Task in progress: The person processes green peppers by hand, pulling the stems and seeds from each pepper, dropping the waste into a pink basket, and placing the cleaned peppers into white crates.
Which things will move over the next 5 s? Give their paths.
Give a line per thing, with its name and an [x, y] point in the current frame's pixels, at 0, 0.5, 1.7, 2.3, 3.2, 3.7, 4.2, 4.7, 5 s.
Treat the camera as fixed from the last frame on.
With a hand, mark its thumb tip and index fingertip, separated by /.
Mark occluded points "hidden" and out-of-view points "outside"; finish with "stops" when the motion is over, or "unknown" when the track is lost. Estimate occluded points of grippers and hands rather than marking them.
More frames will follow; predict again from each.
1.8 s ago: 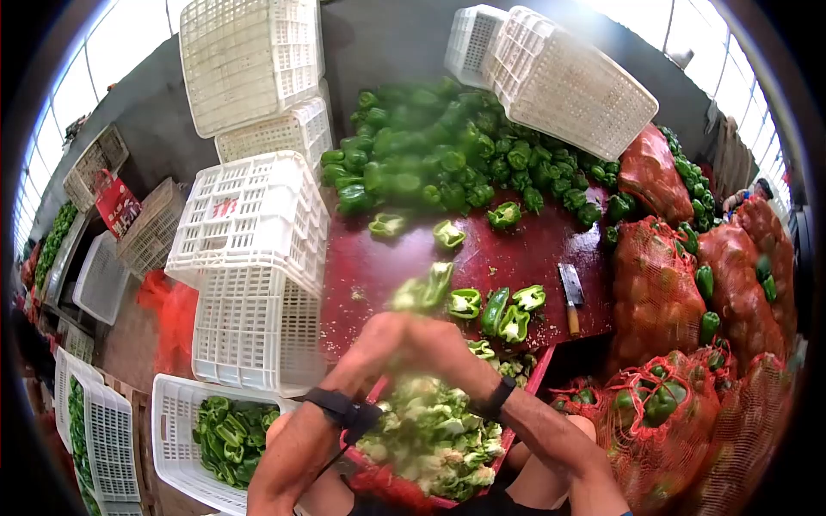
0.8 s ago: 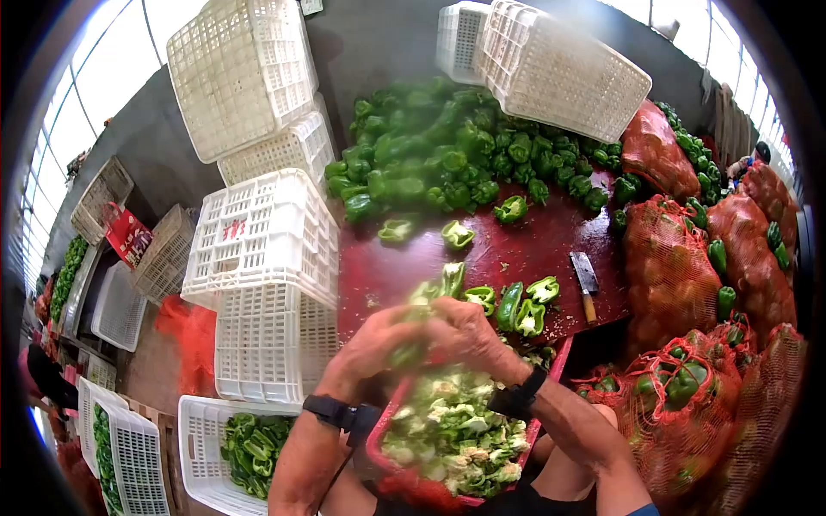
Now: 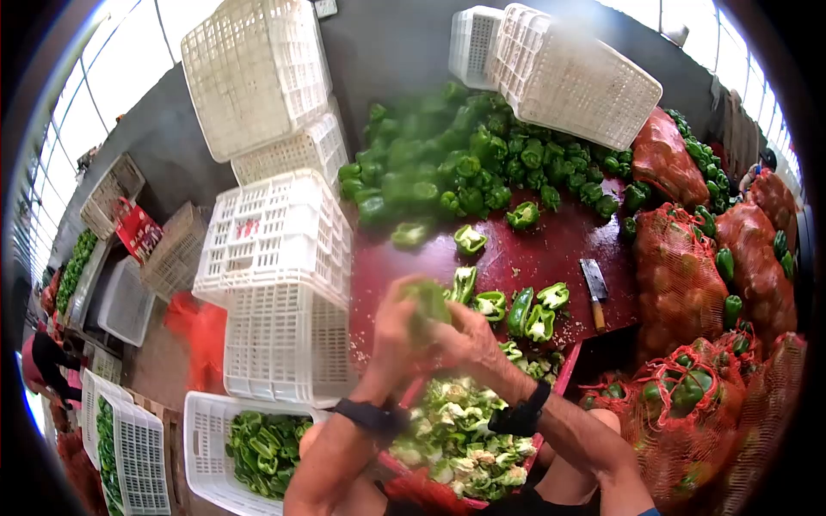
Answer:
green pepper half: [426, 308] hidden [256, 415] hidden hidden hidden hidden hidden hidden
green pepper half: [511, 351] [511, 351] [511, 351] [504, 353] [454, 344] [441, 330] [427, 314] [433, 307] [444, 301]
left hand: [409, 299]/[427, 279] [377, 294]/[372, 283] [419, 305]/[405, 279] [397, 307]/[388, 292] [456, 310]/[460, 311] [475, 328]/[468, 321] [409, 288]/[413, 287] [434, 297]/[432, 282] [429, 294]/[433, 279]
right hand: [432, 326]/[427, 311] [446, 343]/[438, 314] [382, 377]/[372, 365] [516, 332]/[526, 332] [461, 342]/[464, 327] [466, 340]/[457, 329] [457, 362]/[462, 360] [463, 316]/[449, 322] [447, 330]/[439, 313]

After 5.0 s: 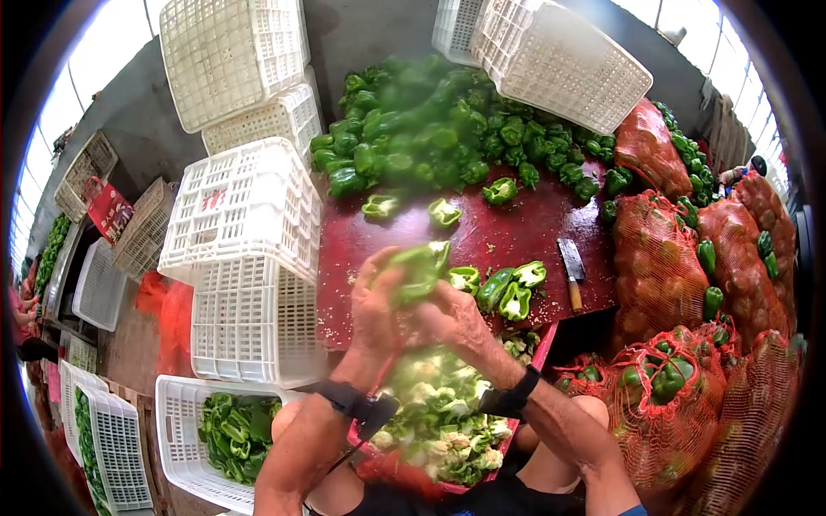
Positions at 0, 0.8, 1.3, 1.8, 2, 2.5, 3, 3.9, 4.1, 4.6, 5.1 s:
green pepper half: [416, 273] [433, 288] [423, 310] [319, 342] [257, 355] [212, 405] hidden hidden hidden hidden hidden
green pepper half: [515, 302] [515, 302] [515, 302] [515, 302] [515, 302] [515, 302] [506, 300] [452, 314] [457, 319] [437, 314] [417, 295]
left hand: [400, 265]/[404, 250] [393, 269]/[394, 264] [376, 262]/[375, 254] [377, 270]/[377, 269] [310, 278]/[313, 273] [213, 406]/[203, 398] [405, 329]/[411, 314] [437, 298]/[437, 278] [446, 308]/[447, 290] [435, 292]/[446, 288] [375, 267]/[425, 272]
right hand: [418, 305]/[410, 287] [453, 296]/[451, 273] [452, 298]/[433, 301] [393, 284]/[379, 284] [405, 265]/[396, 265] [538, 287]/[540, 289] [515, 295]/[517, 289] [456, 303]/[452, 310] [456, 319]/[450, 320] [437, 321]/[427, 307] [457, 348]/[443, 353]

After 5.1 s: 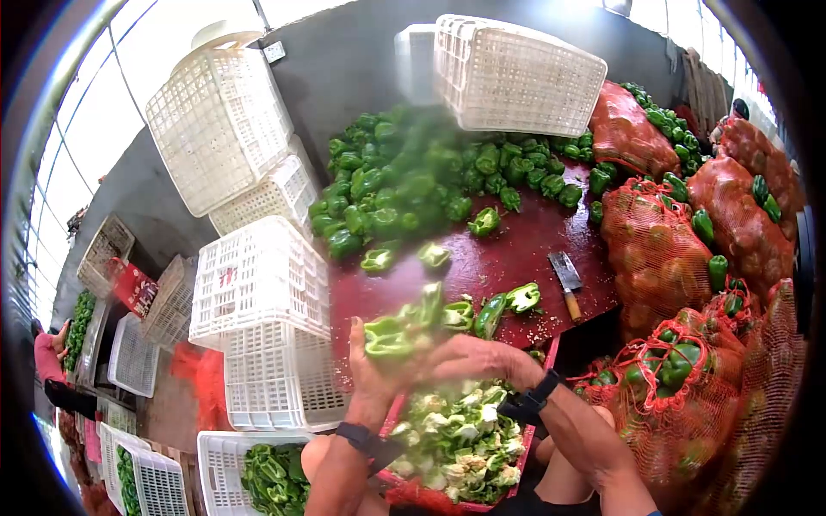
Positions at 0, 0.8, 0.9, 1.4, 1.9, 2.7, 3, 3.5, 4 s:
green pepper half: [391, 338] [449, 309] [480, 324] [393, 364] [205, 438] hidden hidden hidden hidden
long dark green pepper half: [489, 316] [489, 316] [489, 316] [489, 316] [489, 316] [454, 308] [390, 358] [391, 355] [390, 364]
left hand: [356, 320]/[396, 318] [422, 334]/[421, 328] [422, 342]/[417, 333] [398, 344]/[412, 341] [213, 441]/[205, 440] [397, 347]/[410, 348] [378, 342]/[393, 336] [376, 344]/[396, 334] [377, 339]/[400, 333]
right hand: [438, 378]/[431, 384] [449, 319]/[459, 292] [483, 343]/[489, 318] [420, 356]/[414, 333] [477, 297]/[479, 297] [457, 326]/[458, 297] [398, 392]/[393, 372] [393, 392]/[403, 381] [392, 399]/[392, 384]

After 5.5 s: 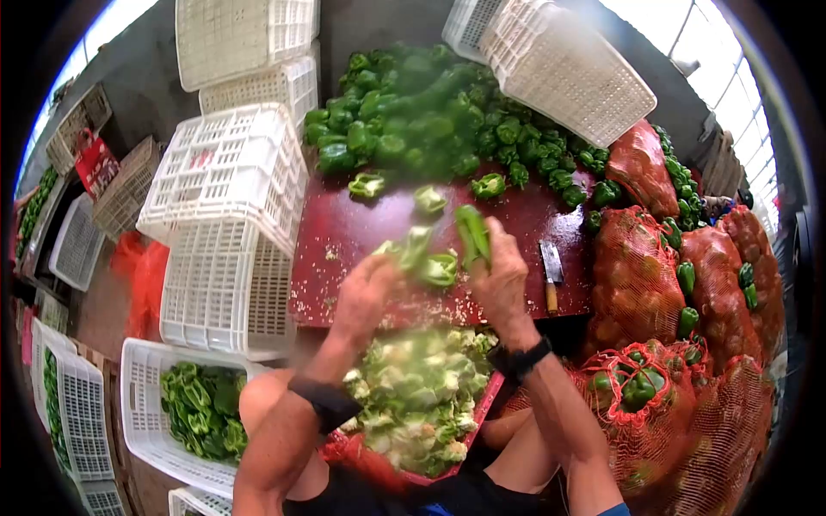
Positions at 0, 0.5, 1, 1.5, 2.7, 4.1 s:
long dark green pepper half: [472, 236] [443, 261] [192, 325] hidden hidden hidden
green pepper half: [511, 274] [511, 274] [511, 274] [508, 273] [374, 295] [371, 292]
left hand: [392, 261]/[398, 258] [397, 275]/[399, 276] [171, 284]/[171, 273] [237, 318]/[236, 297] [368, 268]/[387, 276] [389, 290]/[385, 283]
right hand: [479, 246]/[493, 213] [456, 268]/[446, 270] [487, 231]/[486, 233] [516, 271]/[526, 271] [385, 295]/[373, 273] [381, 305]/[386, 297]

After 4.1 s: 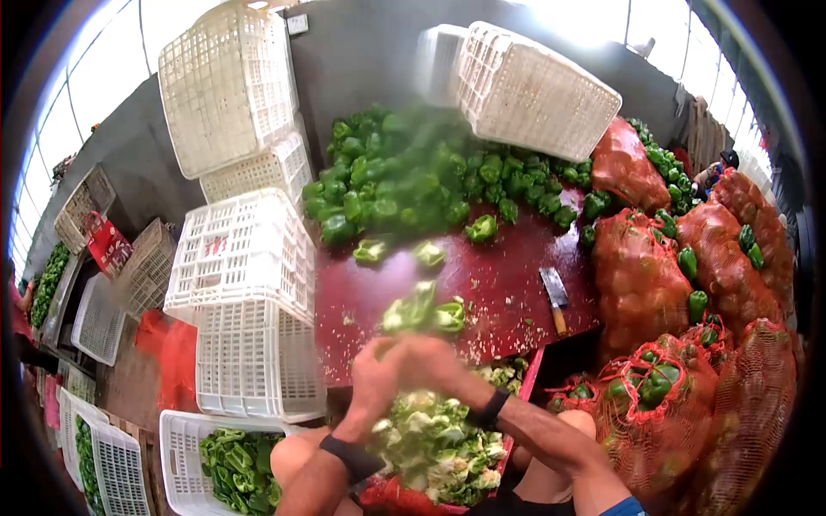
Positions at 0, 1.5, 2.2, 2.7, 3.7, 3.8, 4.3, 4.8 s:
green pepper half: [386, 350] [507, 327] hidden hidden hidden hidden hidden hidden
green pepper half: [449, 316] [449, 316] [449, 316] [446, 323] hidden hidden [433, 354] [409, 334]
left hand: [401, 346]/[397, 340] [420, 362]/[419, 356] [411, 400]/[412, 392] [388, 387]/[389, 383] [411, 351]/[419, 350] [415, 356]/[422, 354] [419, 338]/[428, 337] [398, 328]/[403, 324]
right hand: [397, 360]/[399, 353] [501, 338]/[507, 332] [435, 282]/[434, 282] [453, 314]/[450, 307] [419, 364]/[420, 362] [421, 368]/[423, 366] [444, 330]/[436, 337] [435, 349]/[431, 349]

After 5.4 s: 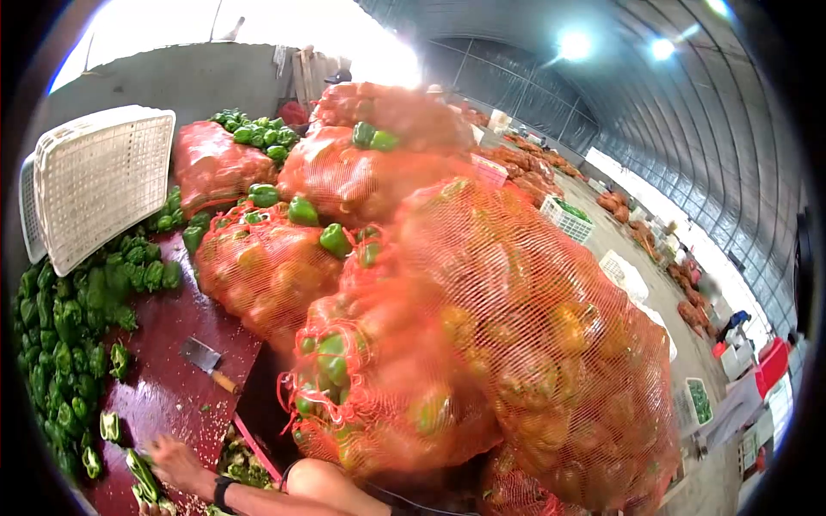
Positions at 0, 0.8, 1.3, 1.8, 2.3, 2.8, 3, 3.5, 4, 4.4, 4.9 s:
long green pepper half: [142, 473] [142, 473] [142, 473] [142, 473] [144, 471] outside outside outside outside outside outside
left hand: [148, 508]/[156, 498] [200, 489]/[204, 474] unknown
right hand: [159, 465]/[151, 442] [185, 483]/[178, 471] outside [156, 484]/[159, 481] [147, 474]/[154, 469] outside outside outside outside outside outside

